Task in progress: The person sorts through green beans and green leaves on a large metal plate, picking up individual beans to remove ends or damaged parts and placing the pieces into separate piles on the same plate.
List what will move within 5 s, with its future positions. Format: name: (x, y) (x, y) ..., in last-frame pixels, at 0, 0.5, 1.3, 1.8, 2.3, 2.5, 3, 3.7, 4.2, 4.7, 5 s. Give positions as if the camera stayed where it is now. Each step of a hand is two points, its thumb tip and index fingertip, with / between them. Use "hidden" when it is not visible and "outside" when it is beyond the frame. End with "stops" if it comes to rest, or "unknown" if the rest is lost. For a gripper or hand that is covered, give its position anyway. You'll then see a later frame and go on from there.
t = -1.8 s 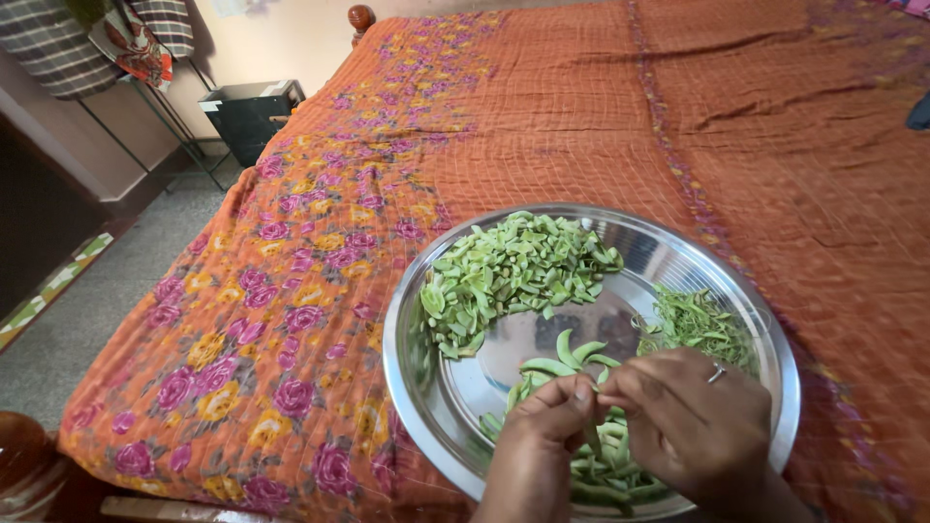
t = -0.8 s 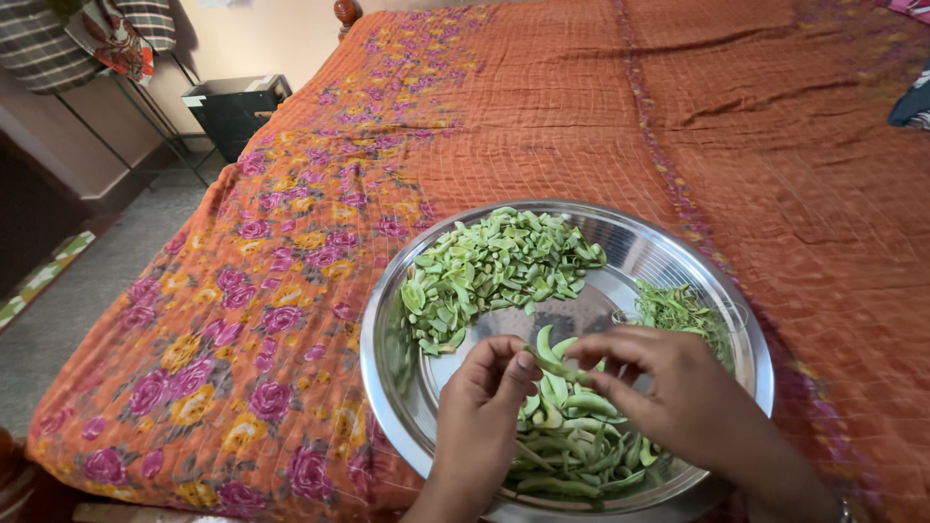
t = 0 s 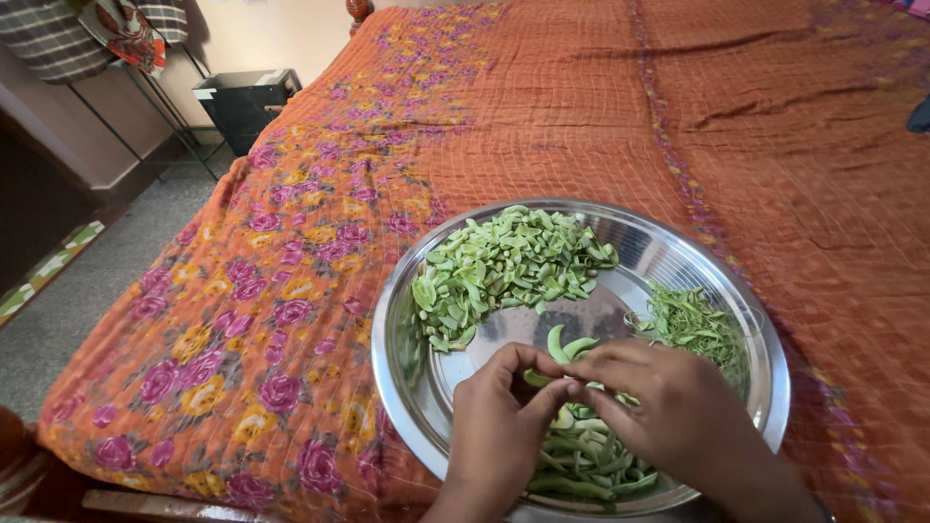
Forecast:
flat green bean pod: (552, 381) (565, 384) (582, 378) (535, 362) (525, 404) (533, 376) (591, 390) (567, 374) (565, 396) (584, 389) (509, 366)
left hand: (568, 380)/(559, 372) (569, 396)/(555, 397) (572, 383)/(587, 382) (525, 361)/(554, 369) (518, 370)/(536, 380) (531, 374)/(543, 371) (590, 397)/(584, 368) (569, 380)/(571, 382) (573, 402)/(573, 405) (583, 394)/(574, 390) (521, 372)/(529, 347)
right hand: (584, 398)/(579, 370) (599, 397)/(581, 379) (634, 356)/(620, 338) (569, 436)/(573, 417) (718, 323)/(725, 307) (694, 326)/(672, 311) (616, 390)/(610, 387) (689, 323)/(693, 274) (588, 416)/(574, 390) (603, 380)/(582, 367) (604, 372)/(588, 370)

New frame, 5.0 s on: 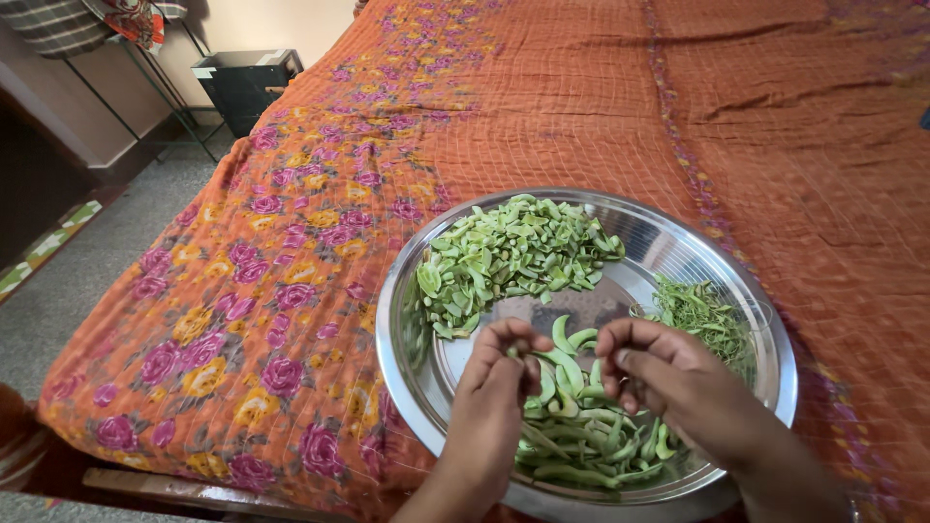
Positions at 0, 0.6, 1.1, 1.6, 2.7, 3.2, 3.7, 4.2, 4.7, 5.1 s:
flat green bean pod: (516, 353) (581, 368) (589, 366) (565, 343) (581, 373) (581, 382) (571, 376) (585, 373) (522, 336) (511, 352)
left hand: (527, 359)/(536, 334) (577, 377)/(576, 352) (569, 370)/(572, 356) (521, 343)/(525, 329) (568, 367)/(578, 371) (561, 361)/(565, 366) (560, 371)/(557, 356) (563, 372)/(559, 359) (504, 341)/(513, 340) (495, 344)/(510, 360)
right hand: (612, 361)/(594, 359) (592, 380)/(577, 380) (605, 380)/(589, 363) (632, 358)/(606, 343) (595, 381)/(598, 389) (610, 373)/(587, 367) (594, 370)/(575, 362) (592, 372)/(573, 368) (609, 344)/(609, 340) (600, 335)/(597, 333)

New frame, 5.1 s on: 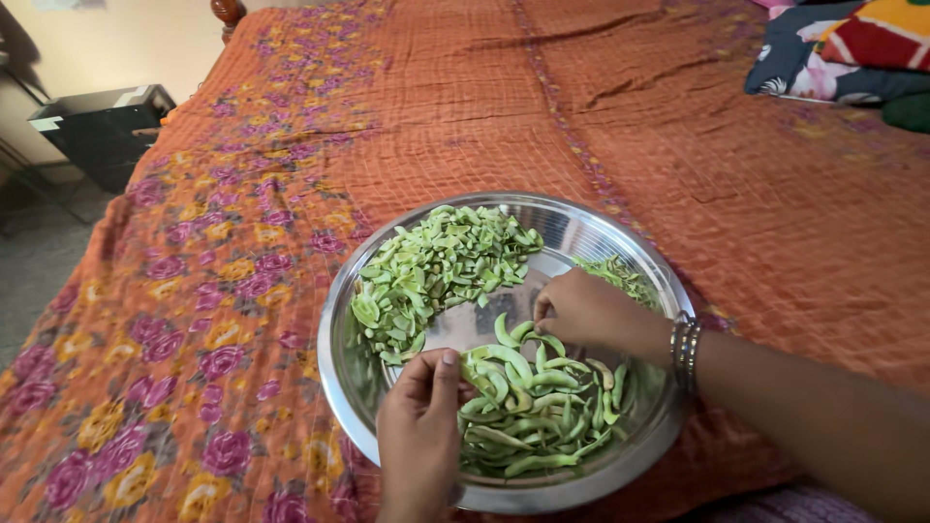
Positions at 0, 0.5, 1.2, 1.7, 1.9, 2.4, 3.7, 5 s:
flat green bean pod: (468, 360) (469, 361) (469, 349) (508, 268) (495, 269) (505, 267) (497, 284) (471, 286)
left hand: (451, 357)/(468, 368) (448, 359)/(465, 364) (445, 353)/(452, 354) (508, 268)/(492, 276) (484, 260)/(485, 248) (493, 274)/(485, 264) (501, 285)/(489, 280) (444, 260)/(470, 264)
right hand: (545, 323)/(541, 322) (536, 261)/(543, 280) (499, 300)/(478, 285) (518, 278)/(506, 271) (517, 277)/(511, 275) (511, 277)/(509, 277) (513, 288)/(502, 278) (521, 261)/(504, 260)

